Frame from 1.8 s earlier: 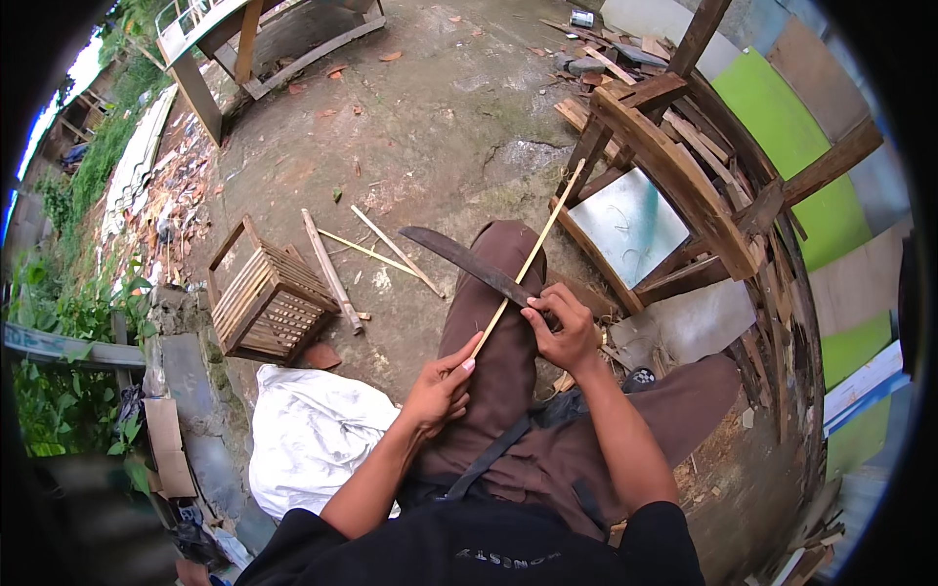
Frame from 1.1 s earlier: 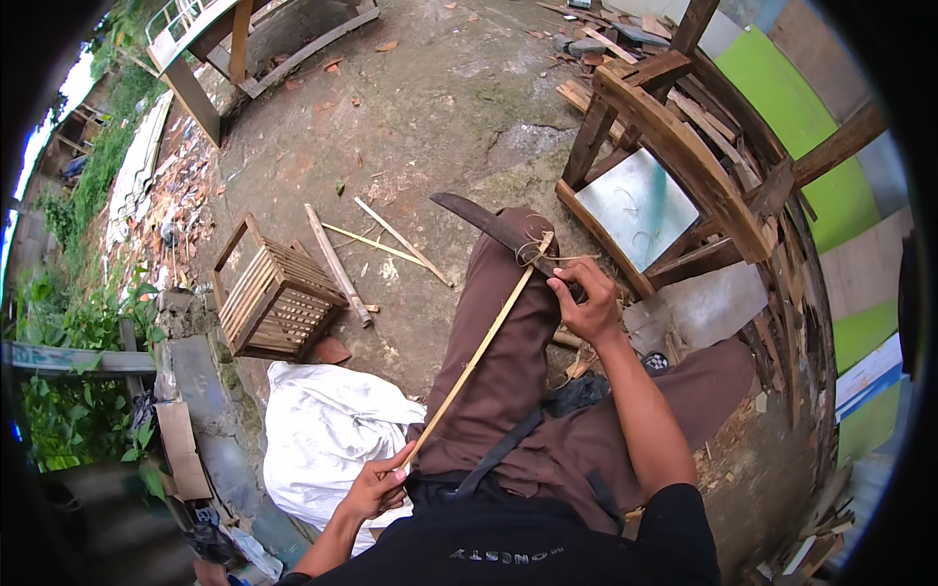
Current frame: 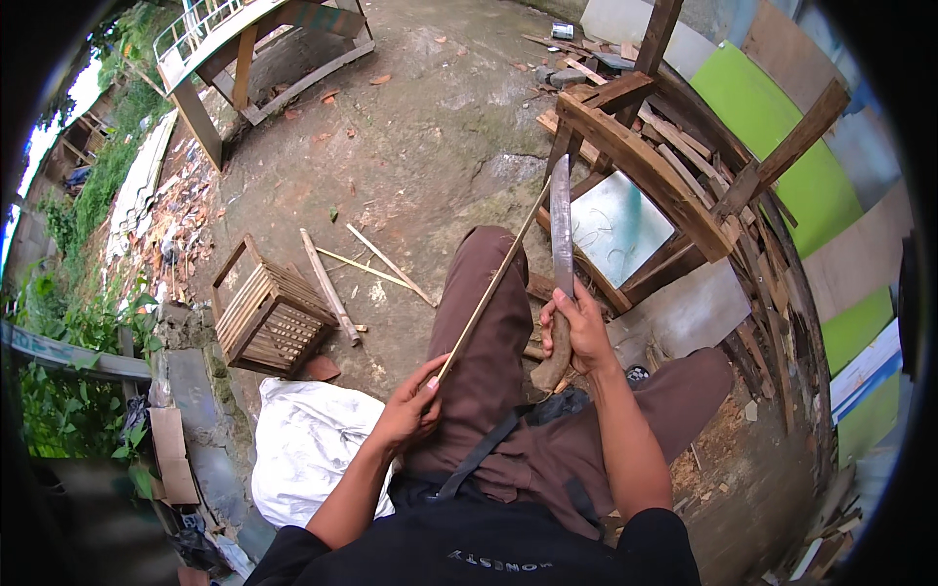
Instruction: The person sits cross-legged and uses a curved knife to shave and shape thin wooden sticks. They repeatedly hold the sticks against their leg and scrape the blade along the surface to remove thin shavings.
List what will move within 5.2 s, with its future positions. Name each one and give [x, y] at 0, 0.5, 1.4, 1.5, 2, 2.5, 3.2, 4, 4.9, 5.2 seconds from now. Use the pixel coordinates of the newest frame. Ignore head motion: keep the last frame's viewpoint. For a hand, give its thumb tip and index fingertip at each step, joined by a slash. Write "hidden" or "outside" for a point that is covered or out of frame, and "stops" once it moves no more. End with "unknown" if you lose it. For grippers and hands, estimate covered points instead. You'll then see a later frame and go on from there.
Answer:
curved knife with wooden handle: [563, 267] [464, 294] [505, 253] [568, 226] [471, 302] [462, 304] [468, 316] [545, 248] [484, 298] [517, 264]
pale thin bamboo strip: [494, 284] [506, 249] [444, 349] [448, 352] [492, 247] [504, 236] [493, 298] [456, 381] [501, 303] [490, 306]
left hand: [436, 380]/[449, 359] [465, 339]/[468, 317] [376, 457]/[390, 441] [371, 458]/[387, 445] [452, 341]/[460, 341] [468, 328]/[473, 319] [438, 401]/[445, 384] [377, 486]/[390, 475] [443, 402]/[450, 380] [430, 411]/[437, 389]
right hand: [555, 295]/[547, 282] [500, 335]/[490, 304] [539, 287]/[537, 258] [578, 265]/[582, 244] [509, 338]/[501, 307] [507, 342]/[494, 313] [510, 341]/[497, 314] [570, 282]/[566, 255] [512, 334]/[504, 306] [538, 305]/[534, 276]

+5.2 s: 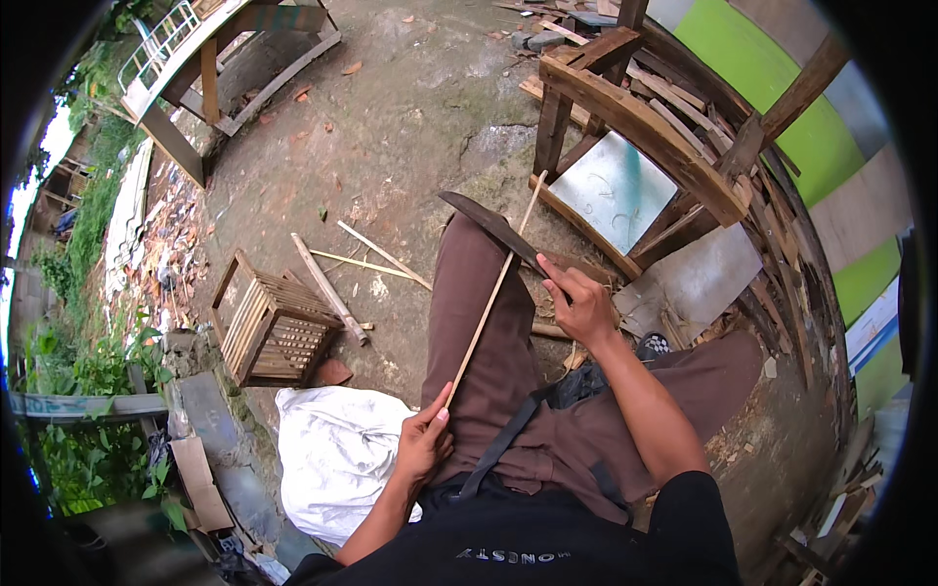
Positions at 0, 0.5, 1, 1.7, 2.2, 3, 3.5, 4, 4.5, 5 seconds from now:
curved knife with wooden handle: [519, 246] [471, 330] [535, 231] [540, 231] [517, 257] [481, 299] [480, 319] [497, 276] [538, 224] [577, 215]
pale thin bamboo strip: [495, 293] [483, 294] [494, 304] [496, 305] [504, 312] [450, 339] [454, 339] [458, 339] [460, 338] [452, 348]
left hand: [446, 411]/[450, 387] [437, 417]/[442, 395] [441, 423]/[444, 399] [442, 422]/[448, 400] [437, 426]/[447, 407] [409, 468]/[414, 446] [407, 467]/[416, 449] [412, 466]/[418, 446] [411, 467]/[417, 448] [402, 470]/[421, 462]
right hand: [545, 287]/[538, 258] [512, 349]/[493, 328] [554, 279]/[547, 251] [562, 266]/[560, 237] [551, 292]/[545, 265] [522, 319]/[505, 293] [525, 320]/[507, 294] [535, 308]/[522, 279] [566, 269]/[559, 239] [595, 254]/[596, 229]

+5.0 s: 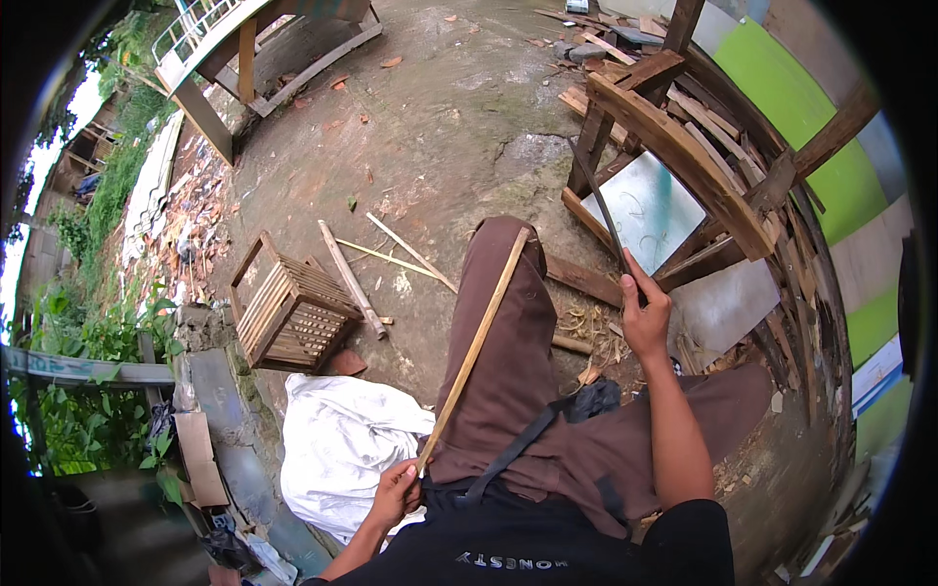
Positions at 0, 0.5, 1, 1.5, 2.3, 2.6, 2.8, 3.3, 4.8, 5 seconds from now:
curved knife with wooden handle: [613, 234] [685, 238] [772, 308] [787, 369] [795, 349] [789, 357] [774, 364] [748, 380] [721, 388] [723, 408]
pale thin bamboo strip: [475, 352] [540, 322] [602, 325] [699, 306] [687, 290] [689, 295] [688, 288] [626, 300] [566, 218] [566, 218]
left hand: [411, 467]/[431, 461] [434, 424]/[450, 416] [453, 374]/[459, 356] [608, 281]/[580, 275] [618, 260]/[591, 249] [620, 269]/[599, 255] [606, 264]/[584, 257] [569, 295]/[549, 289] [601, 329]/[607, 309] [613, 345]/[619, 328]
right hand: [626, 275]/[629, 250] [650, 271]/[650, 274] [739, 295]/[741, 301] [793, 341]/[788, 344] [778, 334]/[778, 341] [778, 340]/[777, 345] [770, 345]/[766, 346] [765, 360]/[758, 361] [730, 372]/[722, 372] [733, 393]/[727, 391]

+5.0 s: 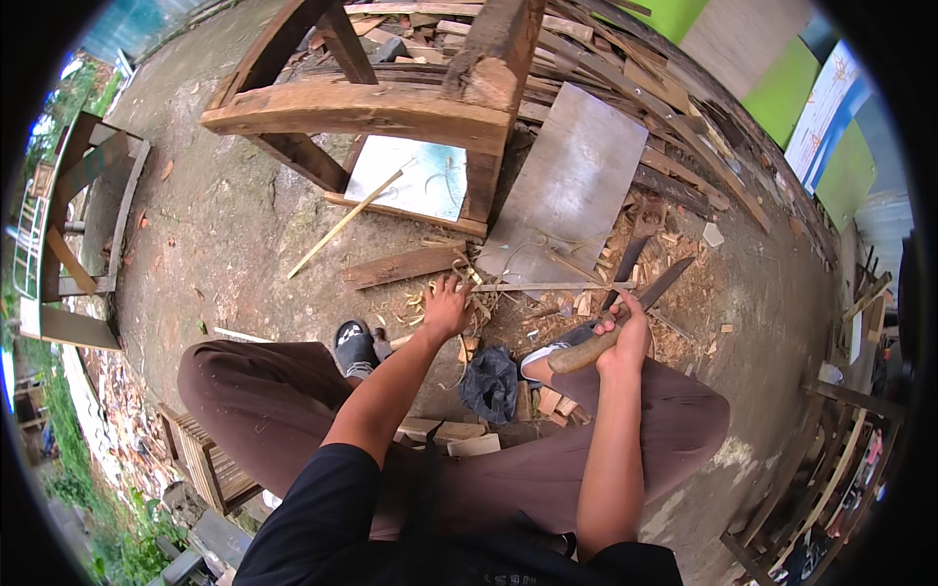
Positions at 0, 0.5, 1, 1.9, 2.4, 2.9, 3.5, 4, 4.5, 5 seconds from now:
curved knife with wooden handle: [627, 314] [649, 311] [652, 317] [547, 329] [464, 356] [459, 341] [449, 344] [460, 341] [454, 349] [420, 273]
darker rough bamboo strip: [545, 287] [549, 300] [502, 303] [243, 329] [300, 324] [309, 313] [341, 322] [339, 309] [278, 323] [152, 348]
left hand: [475, 305]/[472, 281] [468, 315]/[470, 297] [428, 300]/[422, 294] [249, 309]/[243, 299] [293, 296]/[282, 278] [306, 281]/[295, 265] [332, 290]/[321, 272] [326, 273]/[319, 251] [252, 278]/[253, 256] [134, 359]/[140, 338]
right hand: [629, 292]/[623, 290] [656, 294]/[648, 287] [669, 287]/[660, 278] [541, 311]/[530, 302] [450, 345]/[448, 347] [449, 353]/[448, 346] [438, 354]/[434, 353] [449, 349]/[449, 344] [444, 353]/[443, 355] [423, 288]/[427, 284]

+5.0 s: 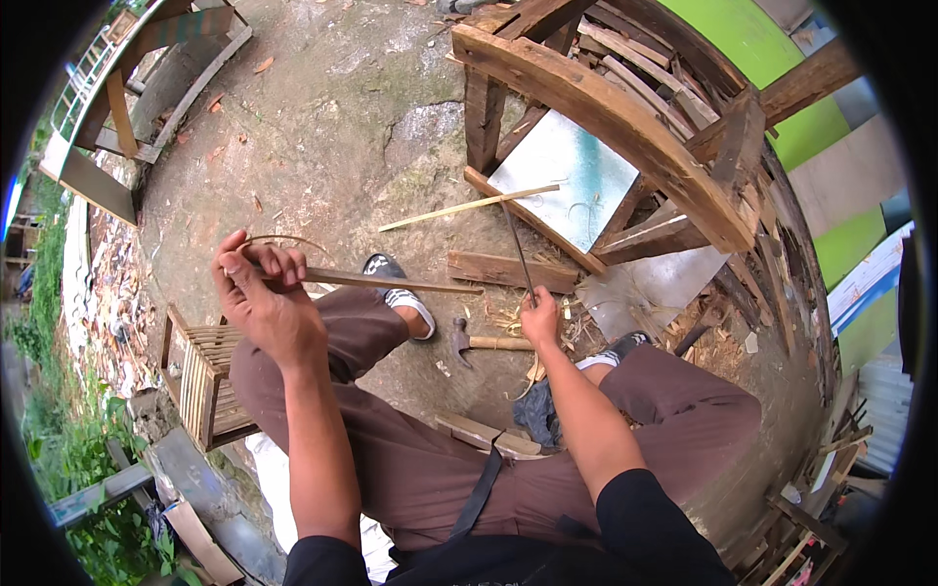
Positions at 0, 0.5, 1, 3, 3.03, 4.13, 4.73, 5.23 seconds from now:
curved knife with wooden handle: [528, 284] [525, 283] [541, 296] [555, 367] [549, 367] [532, 345] stops
darker rough bamboo strip: [366, 280] [347, 265] [357, 273] [517, 327] [516, 326] [492, 265] [491, 277] [485, 287]
reddish-brown wooden block: [511, 272] [510, 274] [510, 292] stops
left hand: [222, 259]/[242, 234] [194, 252]/[216, 229] [195, 257]/[221, 228] [462, 283]/[492, 306] [460, 282]/[490, 306] [432, 203]/[450, 249] [428, 213]/[448, 255] [419, 224]/[440, 263]
right hand: [526, 299]/[529, 297] [532, 295]/[534, 268] [542, 308]/[547, 293] [541, 386]/[543, 382] [539, 383]/[542, 378] [527, 375]/[537, 345] [534, 367]/[542, 340] [534, 371]/[544, 341]

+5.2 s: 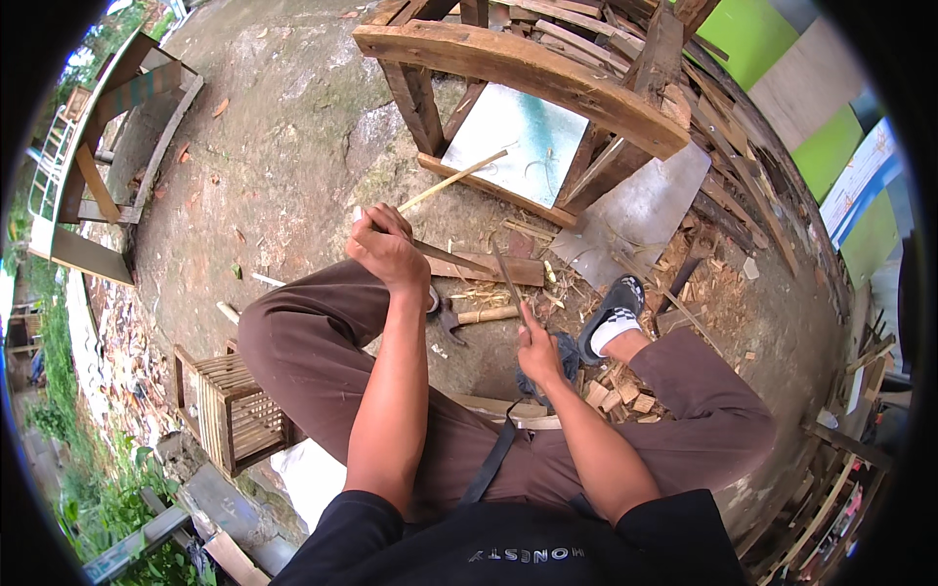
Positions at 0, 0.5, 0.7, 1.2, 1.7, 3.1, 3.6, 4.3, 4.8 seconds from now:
curved knife with wooden handle: [519, 309] [523, 313] [522, 314] [512, 322] [495, 309] [491, 293] [470, 281] [486, 281] [470, 279]
left hand: [359, 209]/[387, 240] [355, 225]/[391, 253] [358, 228]/[400, 259] [357, 247]/[393, 275] [345, 241]/[382, 268] [351, 237]/[395, 261] [365, 239]/[407, 266] [370, 233]/[413, 263] [366, 232]/[411, 258]
right hand: [523, 334]/[526, 303] [527, 335]/[528, 313] [526, 332]/[528, 314] [517, 337]/[519, 315] [499, 330]/[500, 304] [494, 317]/[497, 290] [486, 312]/[488, 281] stops

